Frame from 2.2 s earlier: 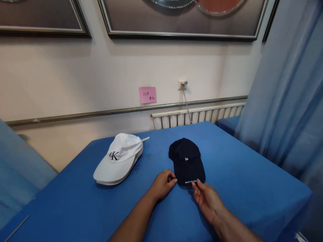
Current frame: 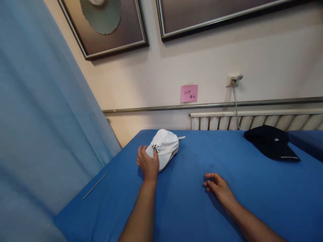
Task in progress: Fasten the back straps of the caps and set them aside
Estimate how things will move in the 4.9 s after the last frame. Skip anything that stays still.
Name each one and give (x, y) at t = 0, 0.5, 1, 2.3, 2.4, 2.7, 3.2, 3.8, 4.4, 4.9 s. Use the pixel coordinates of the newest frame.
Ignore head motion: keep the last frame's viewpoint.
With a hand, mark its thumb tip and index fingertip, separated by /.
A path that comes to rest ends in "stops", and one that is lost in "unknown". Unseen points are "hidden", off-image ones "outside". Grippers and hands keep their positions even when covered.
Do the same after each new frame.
white cap with black logo: (163, 147) (167, 148) (169, 147) (200, 157) (210, 166) (215, 161) (215, 154) (218, 158) (217, 158) (215, 157)
left hand: (155, 152)/(149, 147) (156, 151)/(145, 146) (168, 157)/(158, 146) (181, 160)/(179, 148) (187, 162)/(188, 151) (194, 157)/(187, 149) (199, 151)/(195, 148) (219, 189)/(223, 184) (218, 187)/(222, 184) (217, 179)/(219, 177)
right hand: (205, 181)/(205, 177) (203, 181)/(203, 180) (202, 183)/(203, 184) (229, 159)/(218, 164) (235, 156)/(221, 162) (233, 158)/(233, 157) (233, 161)/(234, 161) (229, 184)/(233, 181) (233, 179)/(233, 179) (233, 176)/(232, 174)

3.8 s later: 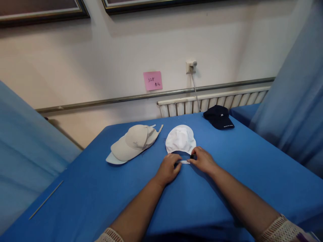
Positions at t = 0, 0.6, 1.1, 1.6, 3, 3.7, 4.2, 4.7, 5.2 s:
left hand: (180, 165)/(183, 160) (181, 163)/(184, 160) (179, 158)/(181, 156) (179, 158)/(181, 157) (186, 163)/(186, 157) (184, 160)/(185, 158) (182, 157)/(182, 157) (180, 155)/(177, 157) (180, 155)/(177, 155)
right hand: (189, 159)/(192, 156) (191, 154)/(192, 154) (189, 152)/(190, 151) (186, 155)/(188, 154) (184, 157)/(185, 159) (184, 155)/(186, 158) (185, 152)/(187, 155) (182, 158)/(184, 154) (180, 154)/(182, 155)

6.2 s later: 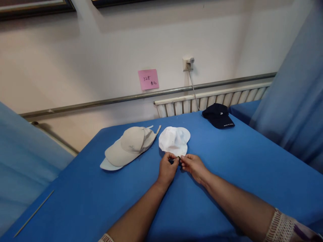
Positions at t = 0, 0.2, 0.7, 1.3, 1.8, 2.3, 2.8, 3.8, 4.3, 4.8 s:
white cap with black logo: (175, 140) (175, 140) (175, 141) (175, 140) (180, 146) (176, 147) (175, 146) (172, 155) (170, 159) (170, 161)
left hand: (178, 158)/(176, 159) (178, 158)/(177, 159) (179, 159)/(179, 158) (179, 161)/(180, 159) (173, 164)/(176, 164) (161, 162)/(166, 163) (158, 158)/(162, 157) (156, 149)/(156, 145) (155, 146)/(152, 140) (155, 148)/(152, 143)
right hand: (180, 156)/(182, 160) (181, 154)/(182, 159) (182, 153)/(182, 158) (183, 153)/(183, 158) (198, 145)/(198, 148) (202, 141)/(205, 138) (198, 139)/(200, 138) (193, 161)/(197, 162) (190, 159)/(191, 158) (191, 163)/(194, 162)

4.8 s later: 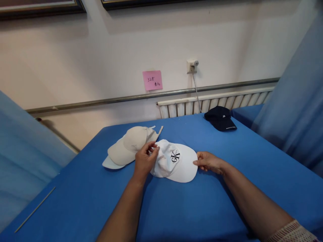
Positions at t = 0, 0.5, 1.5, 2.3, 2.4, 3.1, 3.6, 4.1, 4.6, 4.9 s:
white cap with black logo: (173, 161) (172, 163) (173, 164) (180, 161) (180, 160) (178, 163) (178, 163) (179, 165) stops
left hand: (158, 148)/(156, 143) (154, 147)/(151, 143) (157, 150)/(155, 144) (173, 161)/(171, 164) (172, 160)/(171, 163) (167, 154)/(166, 157) (166, 154)/(166, 157) (166, 155)/(166, 159) (162, 153)/(162, 152) (164, 154)/(162, 147)
right hand: (193, 164)/(197, 163) (194, 164)/(198, 165) (178, 151)/(179, 153) (186, 147)/(187, 151) (187, 147)/(188, 150) (181, 150)/(183, 150) (183, 148)/(183, 150) (184, 149)/(186, 151) stops

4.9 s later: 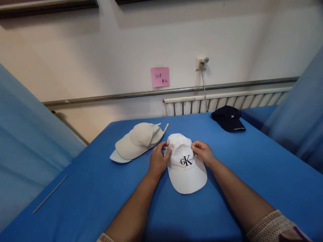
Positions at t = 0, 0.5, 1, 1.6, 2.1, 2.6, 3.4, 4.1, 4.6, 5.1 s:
white cap with black logo: (185, 163) (185, 163) (185, 161) (185, 162) (184, 163) (184, 161) (265, 143) (268, 148) (271, 154) (271, 154)
left hand: (169, 150)/(168, 143) (169, 149)/(166, 140) (165, 145)/(163, 139) (165, 147)/(164, 141) (165, 148)/(164, 142) (165, 147)/(164, 142) (180, 158)/(181, 155) (181, 161)/(184, 158) (164, 149)/(164, 144) (128, 146)/(115, 141)
right hand: (191, 146)/(193, 150) (191, 147)/(193, 150) (192, 145)/(193, 148) (211, 169)/(212, 163) (206, 179)/(205, 177) (203, 176)/(202, 177) (291, 170)/(292, 163) unknown

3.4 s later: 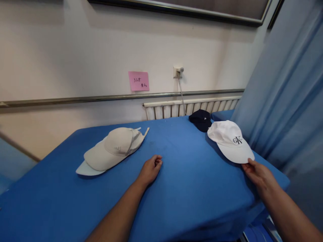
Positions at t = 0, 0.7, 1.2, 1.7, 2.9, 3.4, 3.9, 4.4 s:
white cap with black logo: (230, 141) (232, 144) (233, 148) stops
beige baseball cap: (113, 147) (113, 147) (113, 147) (115, 149) (162, 173) (169, 152) (163, 149) (162, 148)
left hand: (162, 162)/(163, 159) (163, 166)/(165, 163) (145, 156)/(145, 150) (102, 157)/(83, 153) (141, 151)/(141, 151) (154, 156)/(154, 150) (151, 157)/(146, 147) (149, 155)/(151, 151)

